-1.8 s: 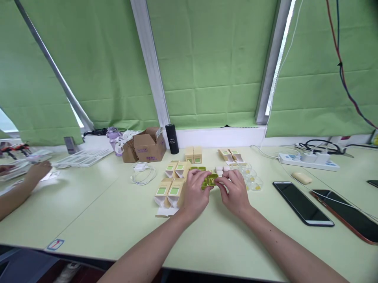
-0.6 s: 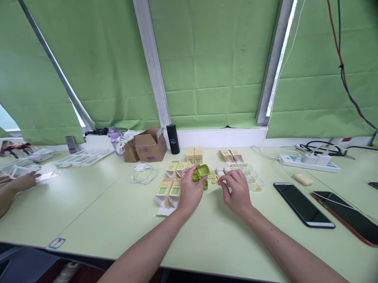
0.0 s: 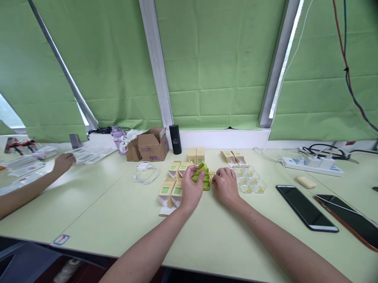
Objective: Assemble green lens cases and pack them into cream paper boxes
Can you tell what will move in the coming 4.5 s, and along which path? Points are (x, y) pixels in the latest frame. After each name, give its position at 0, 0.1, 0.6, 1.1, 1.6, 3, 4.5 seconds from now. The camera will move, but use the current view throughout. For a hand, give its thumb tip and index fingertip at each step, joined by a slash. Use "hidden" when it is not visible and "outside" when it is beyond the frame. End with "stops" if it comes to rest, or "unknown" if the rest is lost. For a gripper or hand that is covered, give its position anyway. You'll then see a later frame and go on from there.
green lens case lid: (201, 170) (201, 169) (201, 169) (205, 171) (203, 167) (196, 185) (196, 185)
left hand: (202, 171)/(199, 168) (202, 171)/(199, 169) (204, 168)/(201, 172) (202, 171)/(203, 174) (198, 172)/(196, 173) (187, 187)/(190, 192) (189, 187)/(192, 191)
right hand: (216, 180)/(213, 182) (216, 180)/(214, 183) (221, 178)/(218, 182) (217, 195)/(214, 194) (217, 195)/(214, 196) (216, 197)/(215, 199) (216, 197)/(215, 200)

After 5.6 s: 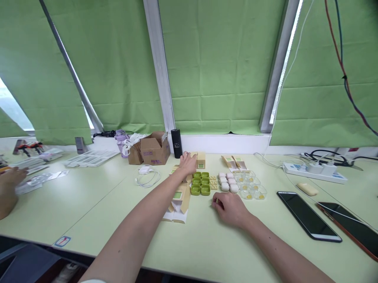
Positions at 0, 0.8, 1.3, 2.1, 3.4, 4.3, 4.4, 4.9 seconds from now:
cream paper box with green label: (201, 161) (203, 161) (209, 159) (222, 197) stops
left hand: (195, 167)/(196, 158) (201, 165)/(202, 161) (208, 159)/(206, 150) (219, 198)/(219, 188) (208, 191)/(215, 183) (212, 201)/(217, 186) (213, 202)/(217, 187) (224, 214)/(214, 197)
right hand: (216, 203)/(215, 206) (216, 204)/(217, 207) (219, 202)/(218, 206) (235, 198)/(232, 192) (233, 196)/(228, 187) (233, 195)/(228, 186) stops

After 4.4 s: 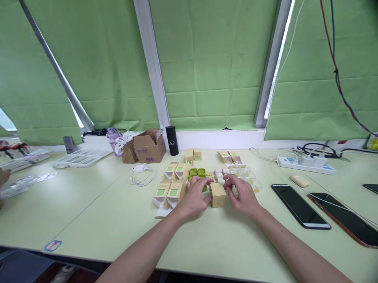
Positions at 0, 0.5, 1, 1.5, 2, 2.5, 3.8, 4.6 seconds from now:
cream paper box with green label: (217, 195) (217, 194) (218, 189) (212, 181) (212, 181) (215, 182) (215, 181) (210, 180)
left hand: (209, 198)/(213, 183) (220, 209)/(211, 192) (221, 201)/(213, 186) (209, 188)/(213, 185) (210, 189)/(217, 185) (211, 190)/(217, 182) (208, 190)/(213, 175) (207, 189)/(208, 172)
right hand: (230, 189)/(223, 181) (231, 187)/(226, 180) (230, 184)/(228, 178) (222, 193)/(226, 177) (221, 192)/(225, 177) (220, 191)/(225, 175) (235, 176)/(232, 170) (239, 175)/(238, 170)

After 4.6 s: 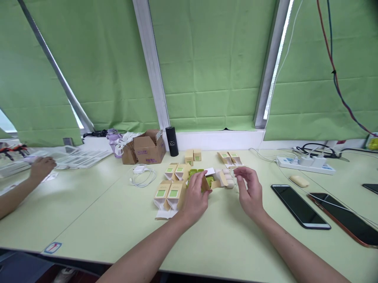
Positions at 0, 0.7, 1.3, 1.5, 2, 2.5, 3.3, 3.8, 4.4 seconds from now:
cream paper box with green label: (210, 181) (213, 182) (211, 181) (210, 181) (211, 182) (214, 184) (213, 184) (211, 181) (205, 175)
assembled green and clear lens case: (210, 181) (213, 183) (212, 182) (211, 182) (213, 182) (217, 185) (219, 184) (225, 182) (226, 190)
left hand: (207, 190)/(208, 172) (207, 192)/(211, 174) (208, 189)/(208, 172) (207, 189)/(207, 172) (209, 191)/(209, 173) (211, 194)/(217, 176) (209, 191)/(213, 174) (207, 189)/(209, 170) (206, 178)/(195, 165)
right hand: (239, 176)/(238, 171) (230, 186)/(221, 176) (227, 189)/(223, 190) (224, 191)/(220, 185) (223, 190)/(217, 183) (222, 186)/(219, 185) (226, 182)/(226, 186) (233, 175)/(233, 180) (226, 179)/(229, 183)

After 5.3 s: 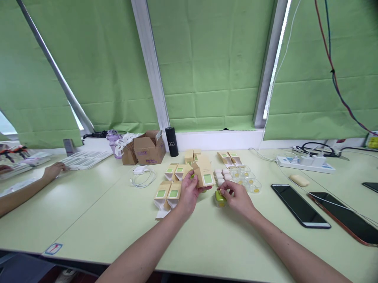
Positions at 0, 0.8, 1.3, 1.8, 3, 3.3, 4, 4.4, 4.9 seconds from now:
cream paper box with green label: (204, 173) (207, 178) (211, 181) (219, 174) (215, 174) (208, 171) (208, 173) stops
left hand: (200, 174)/(198, 170) (202, 176)/(202, 171) (205, 176)/(206, 173) (209, 185)/(209, 171) (214, 187)/(209, 173) (208, 182)/(204, 171) (208, 184)/(205, 173) (208, 190)/(206, 172) (206, 194)/(205, 172)
right hand: (222, 191)/(221, 194) (218, 188)/(216, 183) (217, 190)/(214, 183) (223, 183)/(219, 177) (218, 185)/(217, 176) (218, 191)/(222, 175) (217, 192)/(215, 175) (219, 188)/(217, 172) (219, 189)/(217, 173)

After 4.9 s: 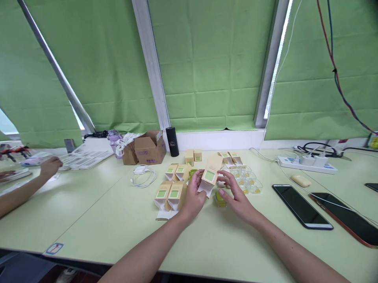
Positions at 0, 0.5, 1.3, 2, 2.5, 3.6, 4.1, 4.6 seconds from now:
left hand: (207, 194)/(206, 172) (209, 193)/(208, 171) (208, 182)/(206, 170) (203, 180)/(207, 170) (206, 183)/(205, 171) (215, 188)/(206, 173) (211, 185)/(210, 175) (211, 187)/(209, 178)
right hand: (219, 189)/(218, 173) (221, 187)/(219, 172) (220, 188)/(219, 172) (221, 187)/(219, 171) (220, 189)/(218, 170) (221, 186)/(218, 171) (224, 182)/(220, 171) (220, 185)/(226, 167)

